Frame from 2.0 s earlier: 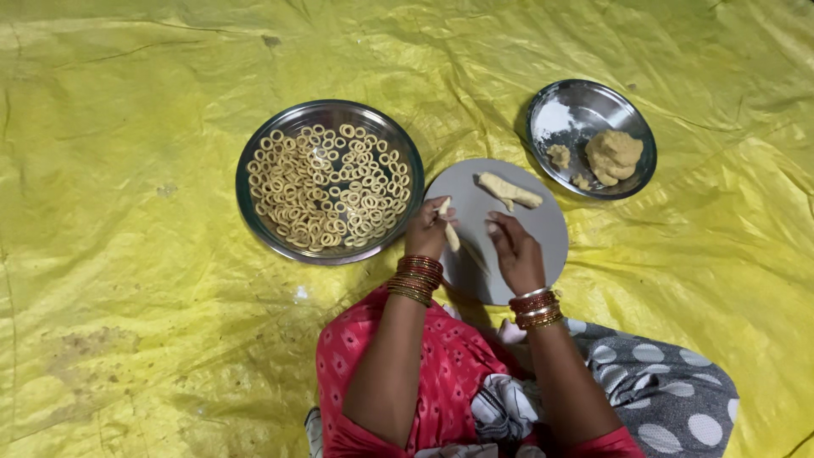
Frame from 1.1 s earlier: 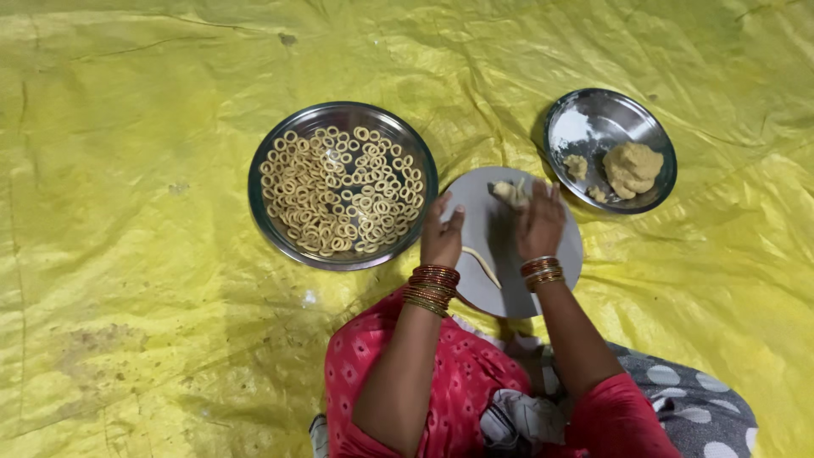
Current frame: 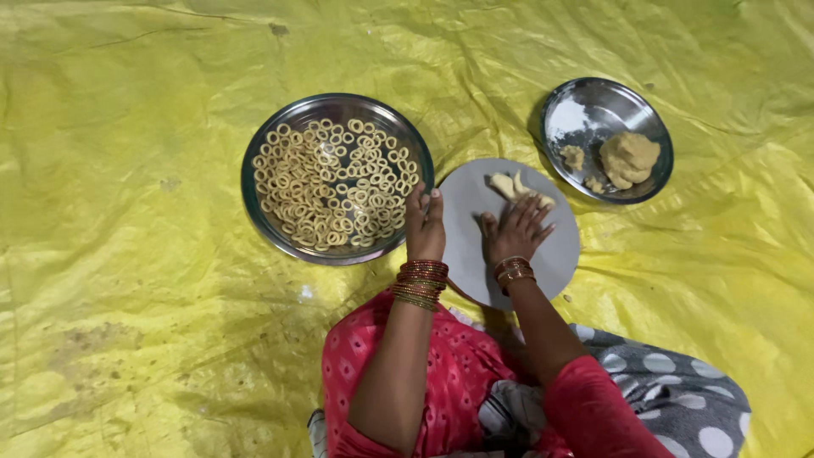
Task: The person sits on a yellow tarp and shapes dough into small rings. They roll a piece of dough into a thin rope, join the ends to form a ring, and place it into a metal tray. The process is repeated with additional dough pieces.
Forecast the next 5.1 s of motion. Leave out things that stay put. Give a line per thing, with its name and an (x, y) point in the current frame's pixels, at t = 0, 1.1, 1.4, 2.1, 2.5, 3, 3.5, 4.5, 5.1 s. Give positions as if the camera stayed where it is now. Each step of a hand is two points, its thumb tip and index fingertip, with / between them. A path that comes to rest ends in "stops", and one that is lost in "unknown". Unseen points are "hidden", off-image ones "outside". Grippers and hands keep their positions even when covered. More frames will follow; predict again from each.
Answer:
long thin dough rope: hidden (501, 243) (511, 263) hidden hidden hidden hidden (513, 270) (503, 273)
short tapered dough piece: (519, 186) (519, 186) (519, 186) (519, 186) (519, 186) (519, 186) (476, 201) (516, 188) (516, 188)
left hand: (435, 190)/(421, 183) (436, 190)/(418, 184) (434, 188)/(418, 181) (427, 185)/(405, 178) stops
right hand: (484, 208)/(528, 188) (519, 265)/(522, 254) (530, 245)/(547, 223) (473, 223)/(521, 210) (447, 263)/(482, 230) (450, 257)/(476, 221) (481, 209)/(492, 201) (454, 245)/(494, 223) (449, 251)/(479, 219)

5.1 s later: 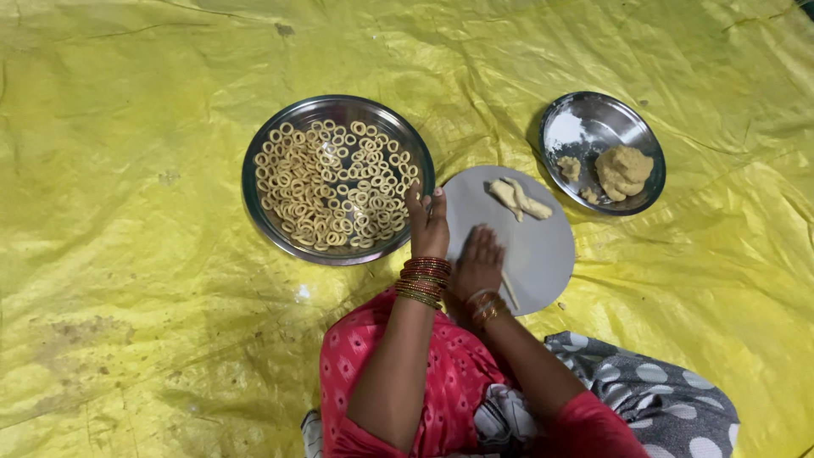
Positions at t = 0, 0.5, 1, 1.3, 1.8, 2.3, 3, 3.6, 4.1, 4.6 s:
long thin dough rope: (504, 277) (511, 262) (493, 259) (477, 262) (482, 257) (496, 249) (501, 253) (480, 257) (479, 259) (519, 239)
right hand: (452, 253)/(482, 223) (462, 235)/(502, 220) (464, 265)/(502, 239) (446, 280)/(486, 243) (448, 270)/(483, 238) (463, 252)/(503, 229) (480, 249)/(530, 230) (456, 283)/(494, 254) (451, 283)/(489, 252) (537, 199)/(585, 196)

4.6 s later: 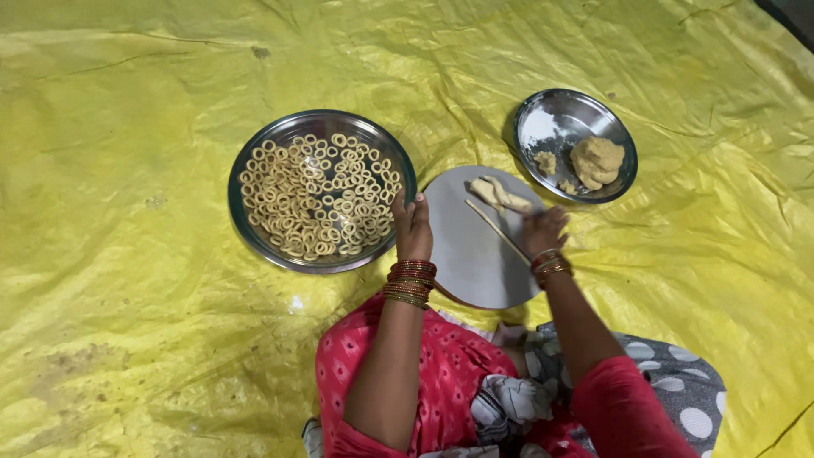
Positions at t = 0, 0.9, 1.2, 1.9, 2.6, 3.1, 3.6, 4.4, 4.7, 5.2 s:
long thin dough rope: (501, 234) (500, 237) (490, 249) (516, 240) (493, 249) (496, 231) (477, 234) (478, 258) stops
left hand: (420, 195)/(402, 189) (417, 198)/(397, 192) (414, 197)/(395, 193) (418, 197)/(399, 191) (419, 196)/(402, 189) (416, 193)/(401, 188) (420, 192)/(403, 187) (442, 204)/(435, 197) (447, 221)/(440, 215) (451, 225)/(444, 217)
right hand: (514, 194)/(560, 188) (481, 241)/(523, 225) (459, 277)/(499, 253) (504, 245)/(548, 233) (459, 286)/(494, 261) (470, 225)/(516, 218) (447, 242)/(486, 222) (490, 301)/(513, 296) (497, 301)/(505, 286) (484, 314)/(500, 285)

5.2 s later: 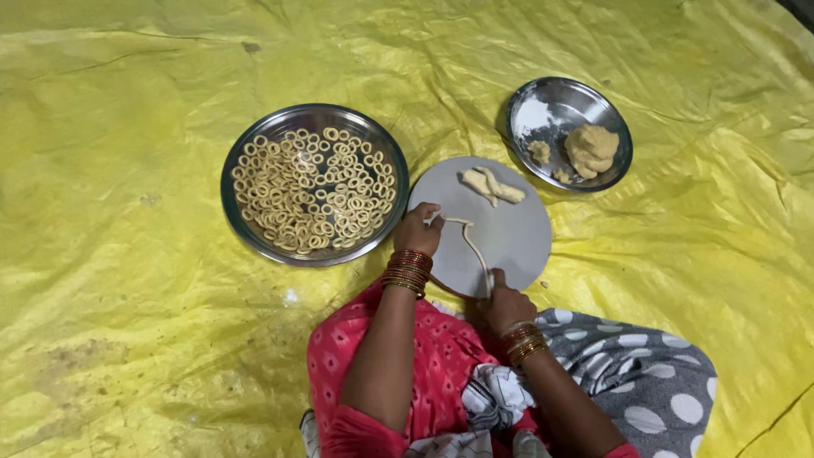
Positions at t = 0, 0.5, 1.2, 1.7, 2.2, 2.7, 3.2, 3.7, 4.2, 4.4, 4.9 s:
long thin dough rope: (474, 248) (470, 239) (463, 226) (465, 230) (477, 231) (472, 235) (476, 244) (479, 242) (477, 228) (478, 232) (479, 225)
left hand: (444, 215)/(437, 207) (444, 212)/(438, 204) (386, 201)/(381, 181) (403, 200)/(399, 185) (410, 197)/(404, 185) (413, 201)/(404, 188) (417, 200)/(409, 188) stops
right hand: (479, 301)/(495, 273) (570, 184)/(574, 178) (423, 260)/(433, 248) (482, 239)/(490, 207) (499, 239)/(518, 198) (488, 242)/(514, 203) (502, 264)/(521, 224) (519, 266)/(541, 226) (489, 233)/(516, 196) (492, 258)/(523, 220) (495, 237)/(522, 199)

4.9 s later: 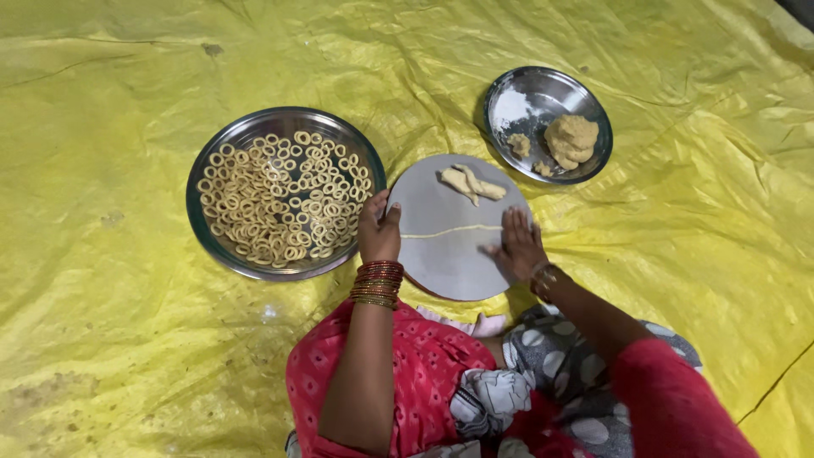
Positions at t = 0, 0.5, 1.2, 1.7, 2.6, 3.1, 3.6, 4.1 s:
left hand: (397, 205)/(387, 193) (400, 204)/(389, 192) (406, 211)/(395, 198) (405, 209)/(392, 195) (405, 248)/(404, 234) (399, 242)/(402, 238) (396, 236)/(398, 239) (393, 238)/(395, 239)
right hand: (478, 241)/(503, 200) (487, 285)/(507, 239) (463, 245)/(490, 211) (461, 253)/(494, 219) (489, 271)/(516, 235) (463, 245)/(494, 212) (465, 246)/(493, 211) (467, 255)/(494, 219)

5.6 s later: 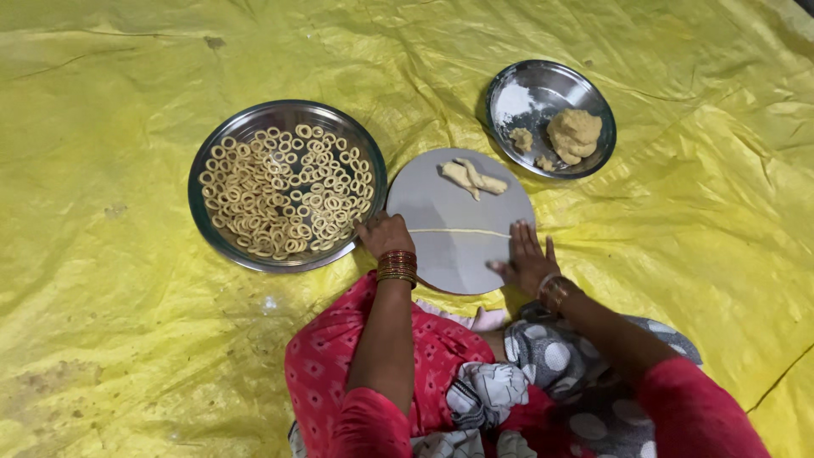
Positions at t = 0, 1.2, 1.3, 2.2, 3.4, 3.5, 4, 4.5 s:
long thin dough rope: (460, 230) (468, 228) (469, 226) (473, 241) (462, 247) (462, 249) (466, 234) (467, 230)
left hand: (391, 229)/(393, 230) (394, 231)/(395, 230) (395, 231)/(397, 228) (320, 192)/(310, 178) (325, 189)/(320, 178) (330, 188)/(325, 178) (335, 187)/(332, 177) (342, 190)/(341, 179)
right hand: (486, 260)/(514, 219) (513, 243)/(545, 210) (511, 244)/(541, 211) (445, 278)/(466, 231) (416, 283)/(441, 237) (418, 289)/(441, 242) (395, 251)/(412, 212) (398, 230)/(420, 192)

